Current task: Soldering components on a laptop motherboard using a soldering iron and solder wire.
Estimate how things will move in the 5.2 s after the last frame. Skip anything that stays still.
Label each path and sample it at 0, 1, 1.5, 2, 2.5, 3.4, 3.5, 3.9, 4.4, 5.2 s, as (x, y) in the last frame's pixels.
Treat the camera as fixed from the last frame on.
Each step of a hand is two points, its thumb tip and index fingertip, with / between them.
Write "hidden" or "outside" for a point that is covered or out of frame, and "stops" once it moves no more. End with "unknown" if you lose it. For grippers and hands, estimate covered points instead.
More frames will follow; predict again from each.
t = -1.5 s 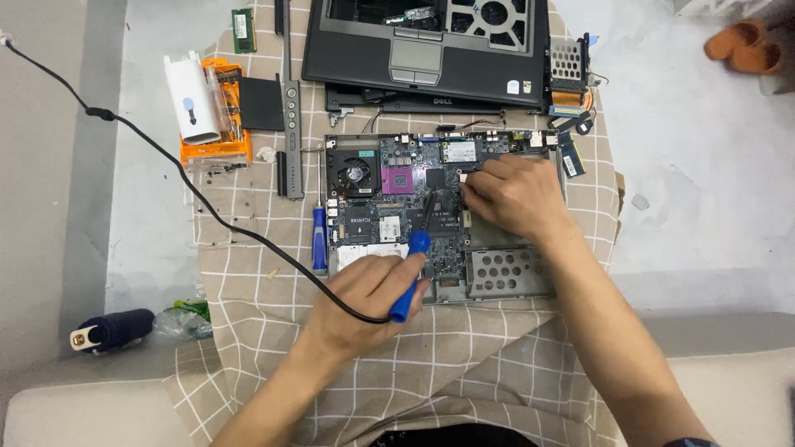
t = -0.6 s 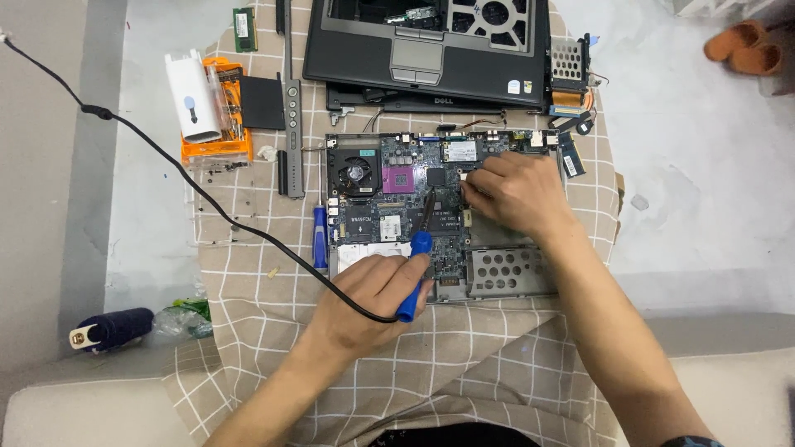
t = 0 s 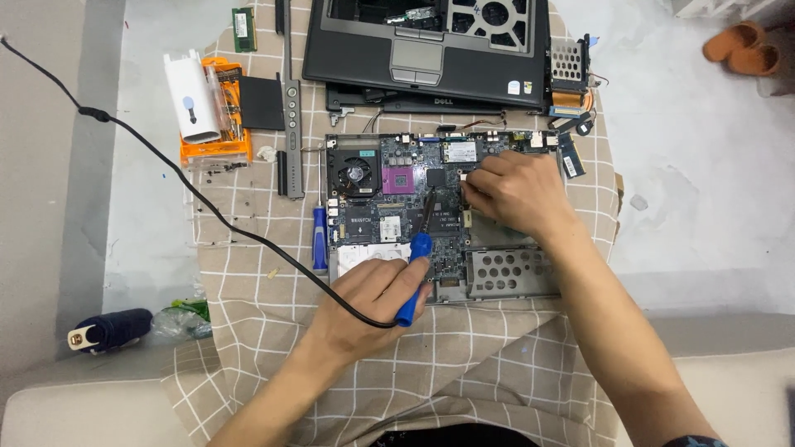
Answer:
blue-handled soldering iron: (421, 246) (423, 247) (421, 246) (420, 247) (424, 245) (425, 245) (425, 245) (425, 244) (437, 220) (260, 207)
left hand: (426, 288)/(428, 263) (428, 291)/(430, 266) (431, 290)/(429, 264) (428, 292)/(427, 264) (430, 290)/(429, 262) (431, 287)/(429, 262) (431, 287)/(430, 262) (432, 282)/(429, 259) (453, 227)/(440, 214) (194, 209)/(215, 209)
right hand: (463, 181)/(479, 184) (463, 180)/(479, 185) (463, 180)/(479, 184) (464, 180)/(479, 187) (464, 180)/(482, 187) (463, 182)/(481, 186) (462, 182)/(480, 186) (464, 183)/(480, 186) (465, 184)/(479, 187) (417, 206)/(419, 209)

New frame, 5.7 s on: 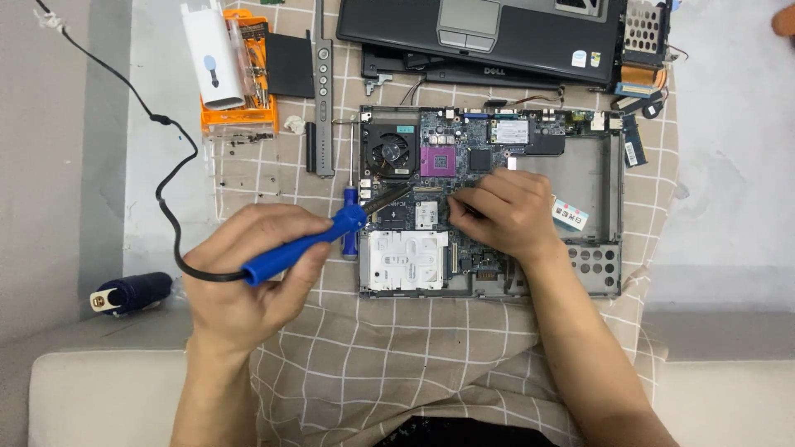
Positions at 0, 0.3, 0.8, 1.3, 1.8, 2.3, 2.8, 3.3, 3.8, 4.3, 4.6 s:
blue-handled soldering iron: (348, 219) (376, 232) (398, 244) (408, 260) (411, 261) (409, 254) (413, 257) (414, 261) (409, 265) (415, 265) (415, 263)
left hand: (329, 247)/(320, 223) (363, 266)/(358, 242) (392, 283)/(385, 262) (410, 305)/(406, 289) (414, 306)/(409, 290) (416, 301)/(406, 280) (419, 303)/(413, 282) (418, 309)/(411, 289) (412, 312)/(408, 293) (417, 310)/(412, 294) (418, 308)/(414, 289)

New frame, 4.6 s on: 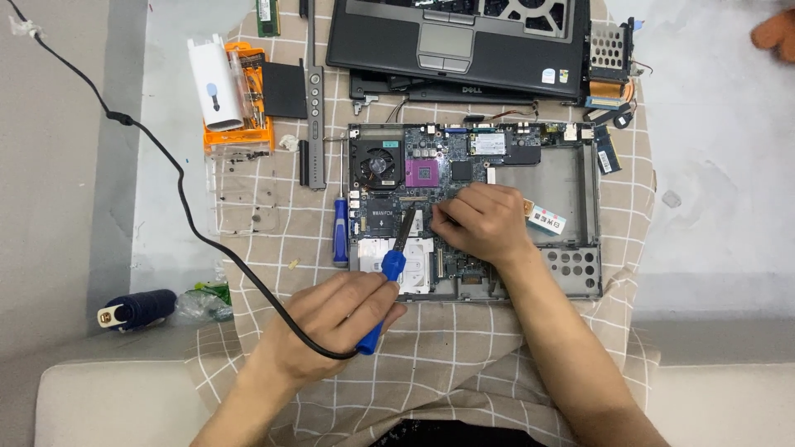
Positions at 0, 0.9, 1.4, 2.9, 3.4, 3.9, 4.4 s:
blue-handled soldering iron: (394, 263) (380, 248) (377, 253) (390, 255) stops
left hand: (397, 306)/(392, 287) (377, 282)/(370, 260) (373, 290)/(365, 269) (389, 296)/(382, 275) stops

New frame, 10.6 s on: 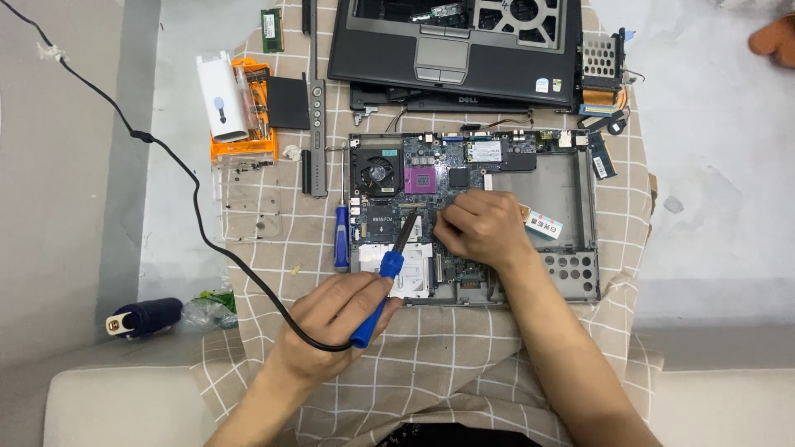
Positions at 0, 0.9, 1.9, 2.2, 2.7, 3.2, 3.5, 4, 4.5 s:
blue-handled soldering iron: (391, 263) (390, 263) (393, 263) (389, 264) (393, 265) (395, 264) (388, 263) (389, 264) (267, 343)
thin solder wire: (434, 210) (433, 211) (434, 210) (433, 211) (434, 211) (434, 211) (433, 209) (432, 210) (489, 217)
left hand: (395, 302)/(387, 286) (393, 303)/(385, 284) (396, 303)/(385, 284) (391, 303)/(384, 284) (397, 304)/(389, 286) (397, 302)/(390, 284) (391, 300)/(382, 284) (392, 302)/(383, 286) (206, 419)/(202, 376)
right hand: (446, 208)/(458, 223) (445, 209)/(455, 223) (445, 210)/(456, 222) (446, 209)/(456, 223) (446, 209)/(455, 223) (446, 207)/(457, 224) (446, 207)/(455, 221) (446, 207)/(455, 221) (498, 225)/(497, 234)

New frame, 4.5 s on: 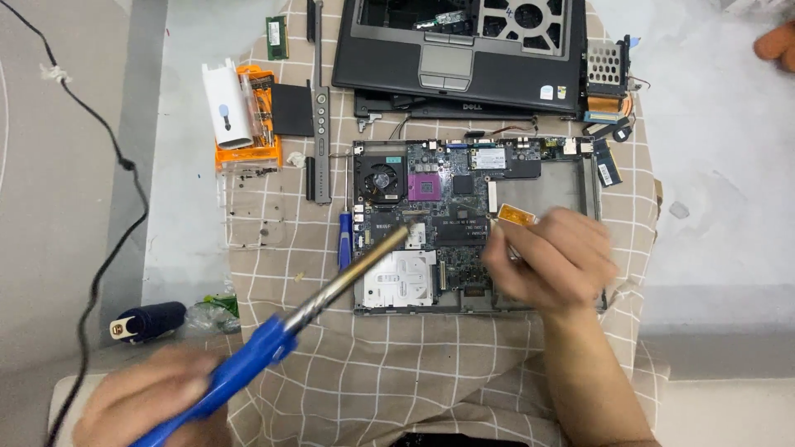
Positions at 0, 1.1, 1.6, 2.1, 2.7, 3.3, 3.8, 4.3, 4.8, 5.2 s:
blue-handled soldering iron: (268, 344) (263, 412) (267, 407) (275, 401) (275, 400) (275, 397) stops
thin solder wire: (489, 217) (533, 300) (537, 297) stops
left hand: (207, 420)/(203, 377) outside/(178, 444) outside/(184, 442) outside/(193, 435) outside/(190, 434) outside/(192, 430) outside/(190, 430) outside/(187, 427) outside/(190, 425) outside/(191, 426)
right hand: (499, 225)/(498, 234) (544, 320)/(561, 329) (550, 311)/(555, 320) (550, 309)/(558, 324) (550, 305)/(570, 327) (554, 304)/(558, 321) (552, 301)/(558, 324) (552, 298)/(556, 322) (548, 300)/(549, 317) (549, 300)/(548, 317)

